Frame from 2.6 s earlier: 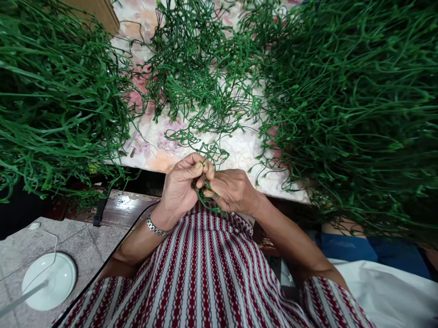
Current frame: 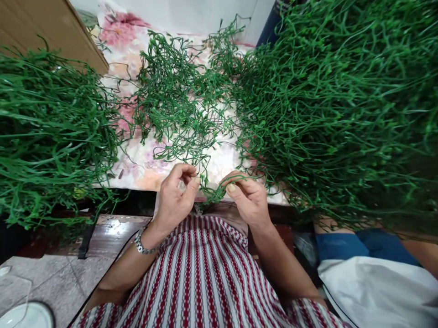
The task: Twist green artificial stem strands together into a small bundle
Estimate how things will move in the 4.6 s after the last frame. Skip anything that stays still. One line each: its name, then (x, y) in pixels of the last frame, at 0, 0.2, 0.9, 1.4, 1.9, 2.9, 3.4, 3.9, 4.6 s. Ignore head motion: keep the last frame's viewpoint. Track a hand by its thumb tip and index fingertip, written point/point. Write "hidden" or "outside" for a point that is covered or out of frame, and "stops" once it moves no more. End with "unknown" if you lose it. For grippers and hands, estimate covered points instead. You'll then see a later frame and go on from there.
small bundle of green stems: (219, 190) (212, 192) (216, 188) (214, 191) (205, 188) (207, 197) (204, 197) stops
left hand: (199, 178)/(198, 170) (208, 181)/(204, 174) (203, 193)/(213, 187) (206, 191)/(210, 196) (198, 185)/(203, 187) (201, 195)/(204, 198) (201, 195)/(201, 197) (204, 199)/(193, 205) (200, 198)/(196, 202)
right hand: (226, 184)/(219, 185) (222, 187)/(217, 186) (223, 180)/(218, 179) (215, 186)/(211, 181) (212, 189)/(208, 179) (212, 193)/(212, 193) (208, 197)/(207, 192) (206, 197)/(205, 196) (206, 199)/(205, 200)

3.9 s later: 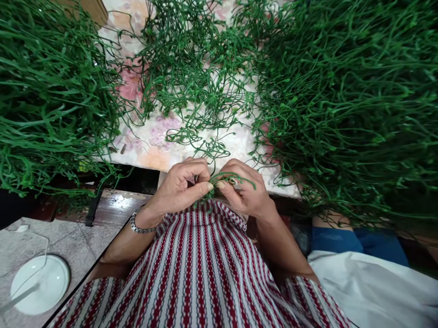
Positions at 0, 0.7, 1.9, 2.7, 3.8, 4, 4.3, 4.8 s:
small bundle of green stems: (214, 183) (213, 181) (202, 178) (203, 213) (163, 212) (194, 176) (207, 172) (209, 172)
left hand: (215, 184)/(203, 190) (211, 182)/(206, 187) (198, 176)/(196, 181) (198, 201)/(181, 209) (170, 204)/(160, 220) (190, 174)/(187, 184) (207, 164)/(207, 168) (208, 168)/(210, 168)
right hand: (218, 182)/(217, 181) (218, 185)/(216, 185) (207, 180)/(204, 181) (210, 202)/(217, 211) (244, 188)/(236, 194) (233, 178)/(224, 183) (211, 179)/(208, 168) (202, 183)/(209, 177)

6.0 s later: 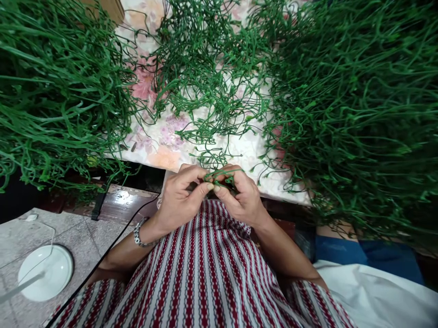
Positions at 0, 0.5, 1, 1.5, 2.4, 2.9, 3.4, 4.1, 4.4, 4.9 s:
small bundle of green stems: (216, 179) (214, 180) (215, 181) (213, 182) (219, 185) (219, 188) (220, 193) (214, 217) (207, 208) (218, 195)
left hand: (212, 184)/(212, 183) (212, 181)/(210, 178) (210, 181)/(212, 182) (209, 182)/(206, 183) (214, 188)/(214, 183) (210, 187)/(207, 194) (216, 195)/(204, 202) (215, 213)/(201, 217) (212, 208)/(206, 213) (215, 193)/(216, 195)
right hand: (216, 185)/(215, 180) (212, 187)/(212, 173) (214, 187)/(215, 185) (214, 189)/(210, 183) (213, 194)/(214, 189) (216, 195)/(215, 193) (215, 198)/(219, 198) (215, 211)/(220, 213) (222, 199)/(219, 201) (215, 194)/(213, 189)

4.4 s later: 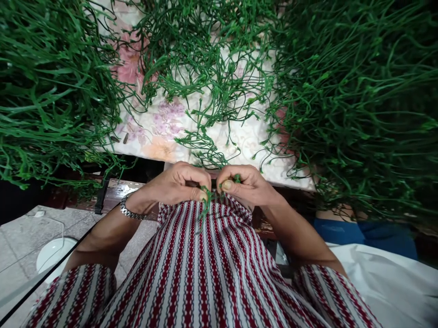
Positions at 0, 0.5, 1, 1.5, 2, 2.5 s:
small bundle of green stems: (207, 200) (218, 186) (218, 205) (213, 188) (218, 170) (217, 169)
left hand: (212, 199)/(206, 204) (215, 183)/(215, 186) (209, 199)/(198, 203) (211, 185)/(203, 190) (223, 170)/(218, 179) (223, 166)/(216, 179)
right hand: (222, 189)/(219, 192) (215, 185)/(212, 179) (221, 200)/(230, 208) (236, 191)/(232, 195) (217, 180)/(221, 176) (219, 194)/(213, 196)

